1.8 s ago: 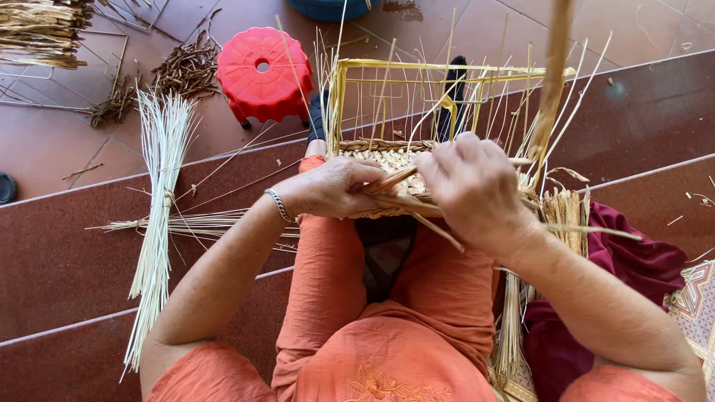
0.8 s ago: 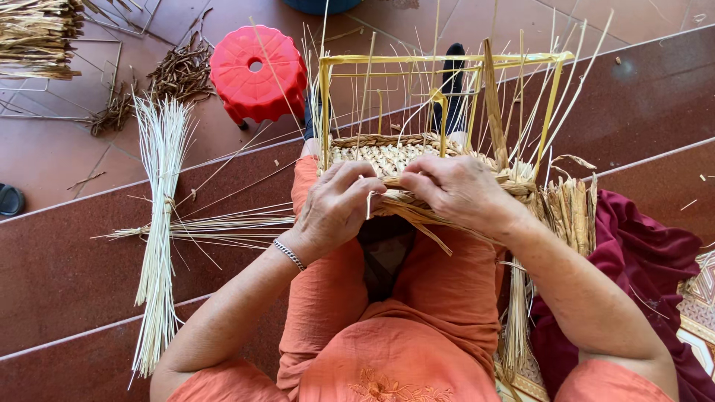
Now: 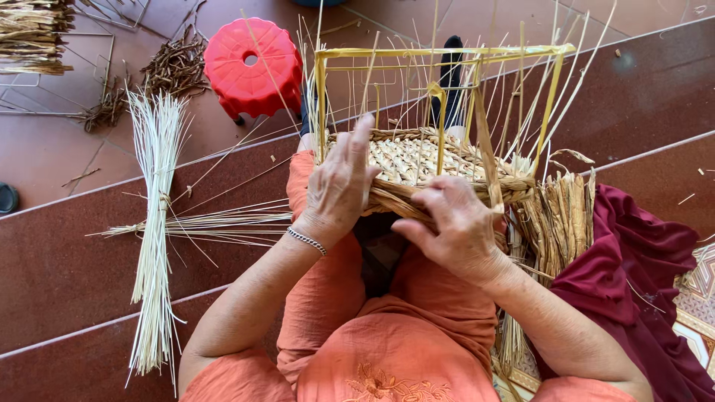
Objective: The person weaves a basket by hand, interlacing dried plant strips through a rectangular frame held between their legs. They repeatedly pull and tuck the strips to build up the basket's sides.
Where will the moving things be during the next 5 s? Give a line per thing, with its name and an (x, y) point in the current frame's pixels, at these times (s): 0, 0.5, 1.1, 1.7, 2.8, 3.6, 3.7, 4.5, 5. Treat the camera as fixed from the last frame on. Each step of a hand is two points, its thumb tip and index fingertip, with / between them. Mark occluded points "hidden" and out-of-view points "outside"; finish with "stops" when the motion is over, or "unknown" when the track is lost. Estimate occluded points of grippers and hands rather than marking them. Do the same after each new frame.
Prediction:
rectangular woven basket with yellow frame: (422, 152) (417, 148) (413, 145) (419, 153) (411, 148) stops
left hand: (372, 167)/(362, 131) (377, 185)/(396, 163) (387, 190)/(387, 178) (387, 170)/(383, 155) (413, 206)/(392, 191) (396, 180)/(391, 173) (398, 172)/(393, 160) (401, 177)/(411, 163) (414, 161)/(407, 149)
right hand: (405, 216)/(423, 192) (431, 189)/(430, 178) (421, 172)/(426, 163) (422, 188)/(431, 179) (442, 161)/(451, 162) (419, 182)/(436, 187) (432, 187)/(444, 194) (465, 224)/(470, 206) (463, 129)/(467, 123)

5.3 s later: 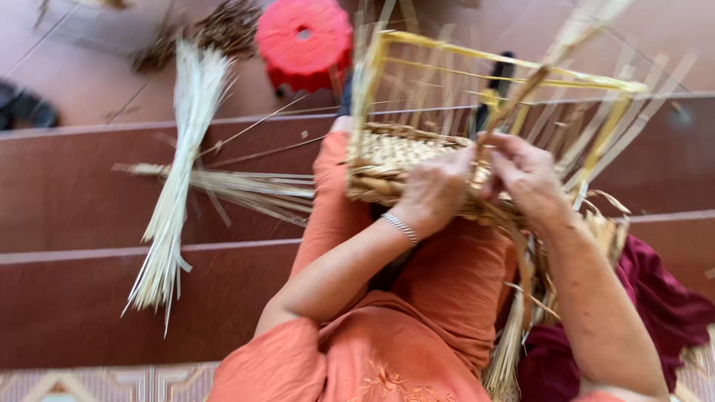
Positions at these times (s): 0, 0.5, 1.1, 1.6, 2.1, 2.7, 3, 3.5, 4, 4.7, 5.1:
rectangular woven basket with yellow frame: (452, 154) (457, 146) (437, 152) (426, 162) (428, 161) (421, 160) (427, 155) (421, 155) (428, 156) (422, 156) (419, 153)
left hand: (463, 165)/(464, 158) (475, 180)/(485, 162) (345, 132)/(346, 151) (325, 140)/(327, 160) (328, 135)/(331, 152) (318, 130)/(323, 141) (395, 170)/(392, 162) (431, 193)/(430, 190) (421, 213)/(437, 193) (427, 203)/(427, 197) (432, 189)/(444, 174)
right hand: (491, 151)/(479, 139) (526, 151)/(522, 153) (495, 180)/(487, 190) (453, 222)/(440, 223) (500, 234)/(479, 232) (589, 287)/(554, 274) (469, 281)/(467, 272) (439, 228)/(453, 229) (451, 197)/(454, 188) (446, 204)/(465, 214) (460, 235)/(476, 227)

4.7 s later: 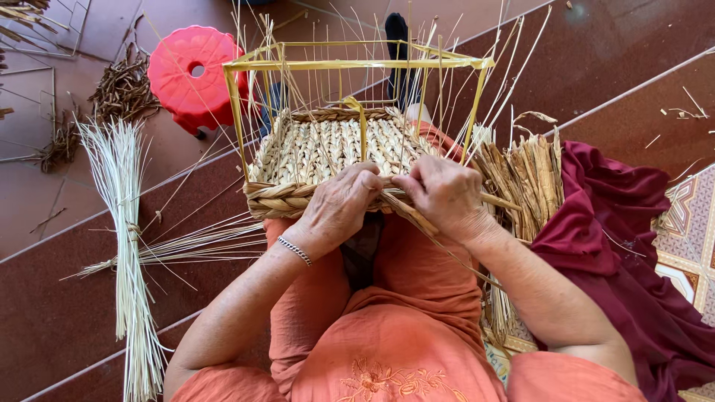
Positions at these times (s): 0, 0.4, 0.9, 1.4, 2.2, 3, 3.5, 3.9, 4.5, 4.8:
rectangular woven basket with yellow frame: (355, 145) (351, 143) (348, 145) (347, 147) (337, 150) stops
dried plant strip: hidden hidden hidden hidden (518, 178) (371, 215) (389, 193) (416, 192) hidden hidden
left hand: (378, 187)/(375, 182) (380, 171)/(384, 152) (383, 191)/(400, 162) (397, 183)/(397, 170) (363, 183)/(363, 171) (369, 207)/(377, 199) (386, 193)/(386, 186) (385, 172)/(391, 151) (396, 205)/(413, 177) (393, 195)/(414, 175)
right hand: (397, 180)/(418, 182) (418, 204)/(430, 191) (433, 198)/(430, 181) (435, 183)/(436, 177) (508, 163)/(514, 163) (420, 187)/(430, 188) (398, 195)/(414, 190) (420, 226)/(430, 209) (427, 193)/(429, 181) (437, 201)/(437, 204)

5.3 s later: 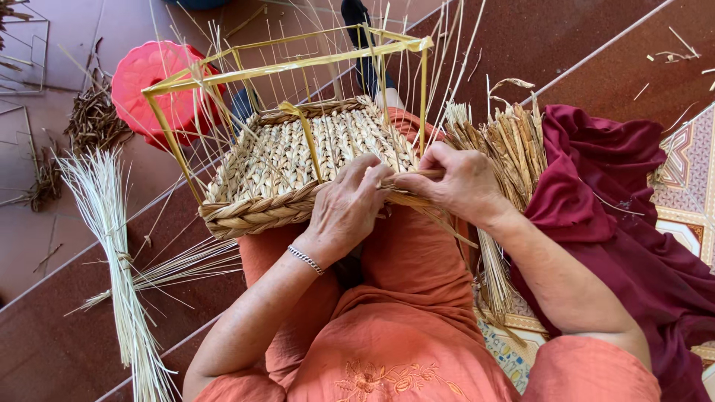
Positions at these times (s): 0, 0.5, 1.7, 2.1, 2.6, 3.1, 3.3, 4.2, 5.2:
dried plant strip: hidden hidden (382, 191) (380, 191) (419, 180) hidden hidden hidden hidden
left hand: (379, 192)/(386, 170) (368, 172)/(367, 154) (359, 203)/(363, 198) (367, 196)/(368, 193) (367, 170)/(375, 155) (378, 192)/(392, 156) (379, 186)/(395, 157) (390, 175)/(396, 158) (387, 162)/(381, 133)
right hand: (406, 181)/(427, 175) (435, 187)/(432, 193) (396, 190)/(412, 185) (383, 186)/(409, 183) (415, 219)/(426, 197) (436, 192)/(437, 183) (426, 217)/(428, 203) (430, 164)/(427, 168) (434, 205)/(450, 181)

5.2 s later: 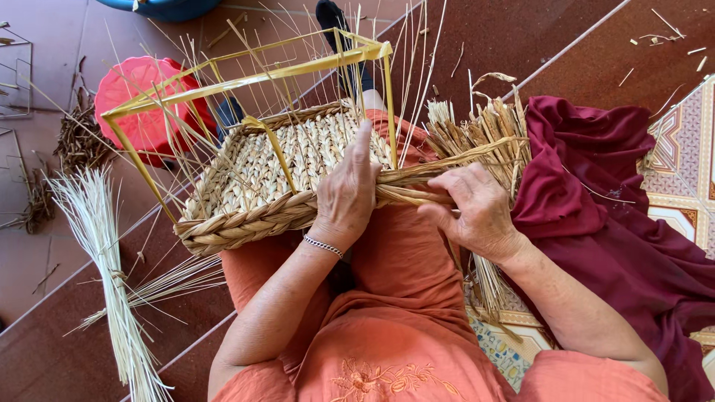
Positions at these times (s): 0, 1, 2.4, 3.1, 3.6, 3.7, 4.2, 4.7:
rectangular woven basket with yellow frame: (281, 160) (283, 157) (279, 155) (294, 149) (308, 141) (307, 141) (297, 148) (300, 146)
left hand: (374, 164)/(365, 135) (381, 161)/(365, 142) (398, 141)/(378, 152) (401, 143)/(396, 144) (411, 135)/(411, 142) (409, 141)/(409, 140) (330, 224)/(315, 178) (331, 216)/(324, 183)
right hand: (422, 205)/(436, 181) (431, 106)/(426, 76) (432, 144)/(419, 148) (468, 133)/(461, 147) (518, 107)/(519, 108) (522, 104)/(522, 101) (587, 121)/(578, 118) (594, 105)/(579, 105)

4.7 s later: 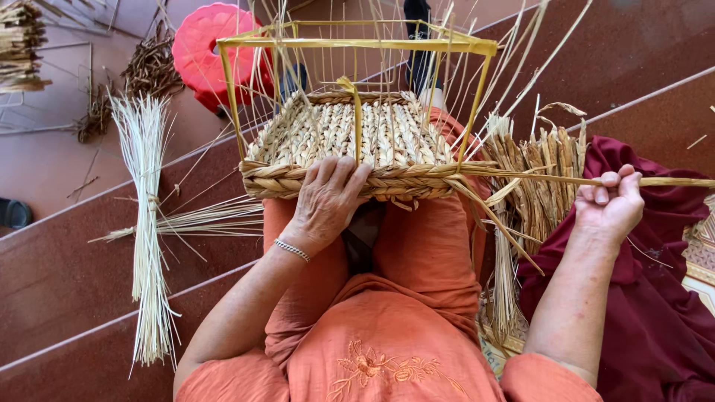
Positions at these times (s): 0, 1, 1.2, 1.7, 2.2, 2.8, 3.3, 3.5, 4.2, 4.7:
rectangular woven basket with yellow frame: (355, 125) (324, 129) (325, 125) (298, 116) (255, 104) (288, 108) (385, 126) (388, 118) (386, 112) (394, 112)
left hand: (364, 201)/(368, 166) (428, 169)/(414, 171) (432, 158)/(411, 175) (389, 144)/(375, 158) (199, 137)/(189, 157) (180, 172)/(193, 181) (269, 175)/(270, 178) (280, 169)/(272, 162) (311, 177)/(308, 161) (312, 164)/(311, 160)
right hand: (653, 163)/(638, 159) (450, 214)/(447, 197) (465, 175)/(470, 166) (422, 165)/(419, 173) (383, 95)/(397, 92) (403, 66)/(418, 47) (483, 114)/(510, 90) (398, 150)/(402, 138) (320, 159)/(316, 149) (340, 159)/(347, 159)

